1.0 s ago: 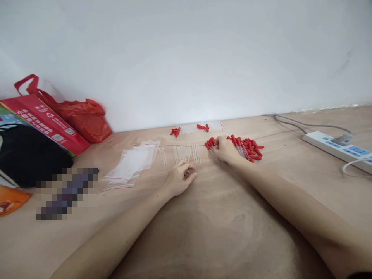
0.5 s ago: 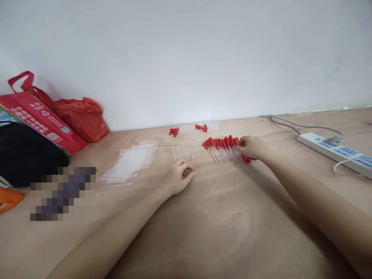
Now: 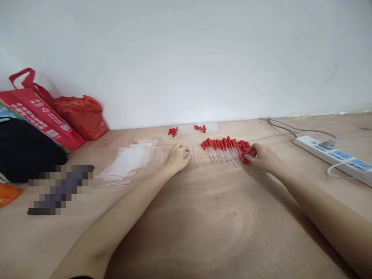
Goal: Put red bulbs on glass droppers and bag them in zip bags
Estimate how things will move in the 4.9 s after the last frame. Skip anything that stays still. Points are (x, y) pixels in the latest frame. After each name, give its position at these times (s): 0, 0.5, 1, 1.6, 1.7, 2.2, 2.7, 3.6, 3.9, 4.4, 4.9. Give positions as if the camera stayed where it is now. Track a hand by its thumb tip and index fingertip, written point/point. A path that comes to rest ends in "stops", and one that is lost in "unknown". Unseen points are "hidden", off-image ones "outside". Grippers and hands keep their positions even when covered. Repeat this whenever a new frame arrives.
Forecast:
glass dropper tube: hidden hidden hidden (193, 170) (194, 171) (194, 173) (195, 175) (194, 179) (195, 179) (195, 180) (190, 166)
red rubber bulb: hidden (250, 151) (254, 144) (209, 165) (211, 168) (206, 172) (206, 174) (206, 178) (207, 179) (206, 179) (197, 159)
left hand: (190, 154)/(189, 153) (198, 151)/(194, 147) (196, 149)/(195, 149) (188, 172)/(193, 173) (189, 172)/(193, 174) (190, 173)/(193, 173) (192, 176)/(196, 175) (193, 179)/(198, 180) (195, 180)/(198, 180) (195, 181)/(199, 182) (188, 168)/(192, 165)
right hand: (246, 156)/(249, 155) (245, 153)/(247, 155) (249, 146)/(246, 142) (210, 167)/(203, 164) (211, 170)/(204, 168) (208, 174)/(202, 173) (205, 177)/(201, 176) (203, 182)/(200, 180) (203, 182)/(202, 181) (203, 184)/(200, 183) (213, 161)/(213, 154)

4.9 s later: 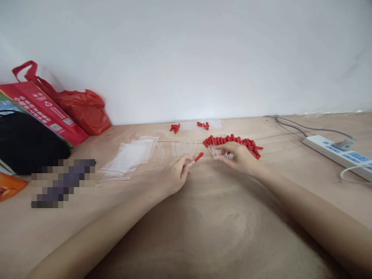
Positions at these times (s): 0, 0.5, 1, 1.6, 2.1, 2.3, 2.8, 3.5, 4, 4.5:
glass dropper tube: (191, 164) hidden hidden (203, 156) stops
red rubber bulb: (199, 157) hidden hidden (202, 144) stops
glass dropper tube: hidden hidden hidden hidden (191, 160) (194, 168) (196, 169) (198, 174) (198, 175) (198, 172)
red rubber bulb: hidden hidden hidden (256, 147) (215, 156) (210, 166) (209, 170) (209, 174) (210, 176) (209, 172)
left hand: (189, 166)/(193, 163) (198, 149)/(200, 143) (202, 148)/(200, 143) (197, 148)/(196, 147) (186, 162)/(192, 161) (188, 170)/(192, 171) (190, 171)/(195, 171) (186, 174)/(199, 174) (191, 177)/(201, 176) (194, 175)/(201, 174)
right hand: (216, 160)/(215, 152) (258, 160)/(257, 158) (258, 159)/(257, 158) (259, 156)/(261, 157) (216, 160)/(210, 155) (210, 169)/(204, 165) (207, 173)/(202, 171) (208, 178)/(204, 177) (207, 180)/(203, 178) (206, 176)/(203, 174)

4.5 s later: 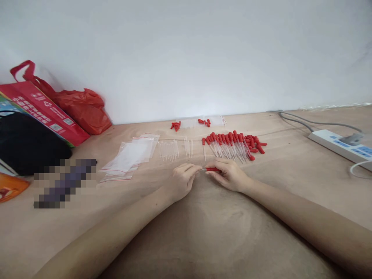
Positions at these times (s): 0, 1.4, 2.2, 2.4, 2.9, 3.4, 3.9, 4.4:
glass dropper tube: (200, 170) (201, 174) (201, 163) (201, 159) (202, 153) stops
red rubber bulb: (212, 169) (213, 174) (208, 138) (206, 139) (201, 142) stops
red rubber bulb: hidden hidden hidden hidden (262, 142) (243, 134) (213, 164) (210, 167)
left hand: (196, 173)/(203, 171) (197, 176)/(201, 177) (205, 145)/(207, 142) (210, 149)/(210, 147) (192, 144)/(188, 146) (197, 142)/(197, 144) (192, 168)/(196, 166) (193, 169)/(199, 168)
right hand: (209, 173)/(205, 171) (209, 180)/(206, 177) (260, 147)/(264, 150) (261, 148)/(265, 152) (260, 147)/(260, 141) (241, 139)/(238, 136) (207, 169)/(208, 161) (205, 172)/(202, 168)

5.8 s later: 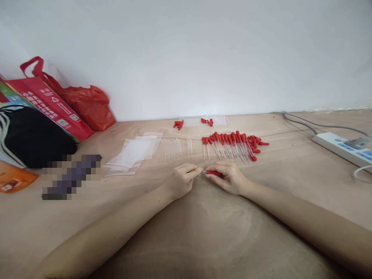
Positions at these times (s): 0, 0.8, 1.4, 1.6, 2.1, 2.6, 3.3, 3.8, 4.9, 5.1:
glass dropper tube: (200, 171) (200, 172) hidden hidden hidden (205, 152) stops
red rubber bulb: (213, 173) (210, 173) (205, 139) stops
glass dropper tube: hidden hidden hidden hidden hidden hidden hidden (201, 161) (203, 168) (202, 170)
red rubber bulb: hidden hidden hidden hidden hidden (260, 146) (253, 136) (215, 160) (215, 169) (214, 171)
left hand: (195, 174)/(205, 172) (197, 174)/(205, 173) (203, 147)/(203, 149) (210, 144)/(210, 143) (210, 141)/(209, 141) (190, 144)/(186, 144) (196, 140)/(196, 141) (196, 165)/(200, 163) (191, 171)/(203, 169) (190, 172)/(202, 170)
right hand: (208, 177)/(205, 175) (208, 176)/(204, 177) (254, 145)/(260, 147) (256, 151)/(264, 153) (259, 153)/(257, 150) (260, 154)/(260, 154) (250, 141)/(244, 136) (212, 165)/(207, 161) (213, 172)/(208, 171) (212, 175)/(208, 173)

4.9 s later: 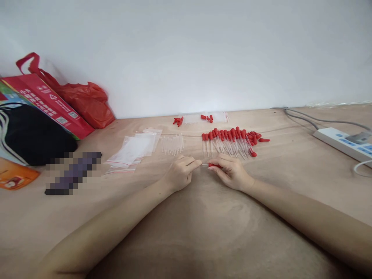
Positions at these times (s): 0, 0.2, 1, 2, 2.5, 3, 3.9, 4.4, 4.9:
glass dropper tube: (202, 164) (201, 166) (201, 162) (201, 148) stops
red rubber bulb: (213, 165) (213, 167) (213, 162) (202, 136) stops
red rubber bulb: hidden hidden hidden hidden hidden (262, 139) (213, 163) (214, 163) (214, 167)
left hand: (190, 167)/(202, 165) (189, 168)/(201, 166) (196, 165)/(203, 165) (205, 145)/(202, 147) (181, 139)/(181, 137) (184, 139)/(185, 136) (195, 164)/(200, 164) (194, 165)/(202, 163) (190, 167)/(202, 166)
right hand: (212, 168)/(207, 167) (211, 171)/(207, 169) (209, 167)/(207, 164) (252, 153)/(256, 153) (255, 156)/(251, 151) (262, 146)/(259, 149) (213, 166)/(204, 163) (210, 168)/(204, 165) (212, 170)/(206, 169)

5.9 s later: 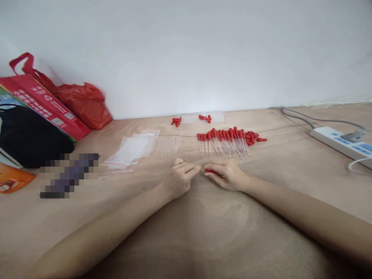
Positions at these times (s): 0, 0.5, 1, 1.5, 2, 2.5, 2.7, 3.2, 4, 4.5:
glass dropper tube: (199, 170) (198, 169) (186, 152) (195, 148) stops
red rubber bulb: (210, 171) (209, 169) (191, 137) (195, 136) stops
glass dropper tube: hidden hidden hidden hidden hidden hidden hidden (199, 158) (199, 161) (199, 166)
red rubber bulb: (262, 139) (262, 139) (261, 139) (260, 138) (263, 136) (252, 128) (243, 130) (210, 162) (212, 162) (211, 167)
left hand: (190, 172)/(201, 170) (191, 172)/(201, 171) (189, 149)/(190, 152) (198, 146)/(196, 145) (184, 139)/(182, 139) unknown
right hand: (207, 175)/(203, 172) (207, 174)/(204, 171) (237, 133)/(237, 130) (265, 142)/(258, 137) (262, 139)/(262, 138) (244, 134)/(247, 129) (236, 134)/(234, 131) (206, 166)/(203, 163) (209, 165)/(205, 163) (209, 170)/(206, 168)

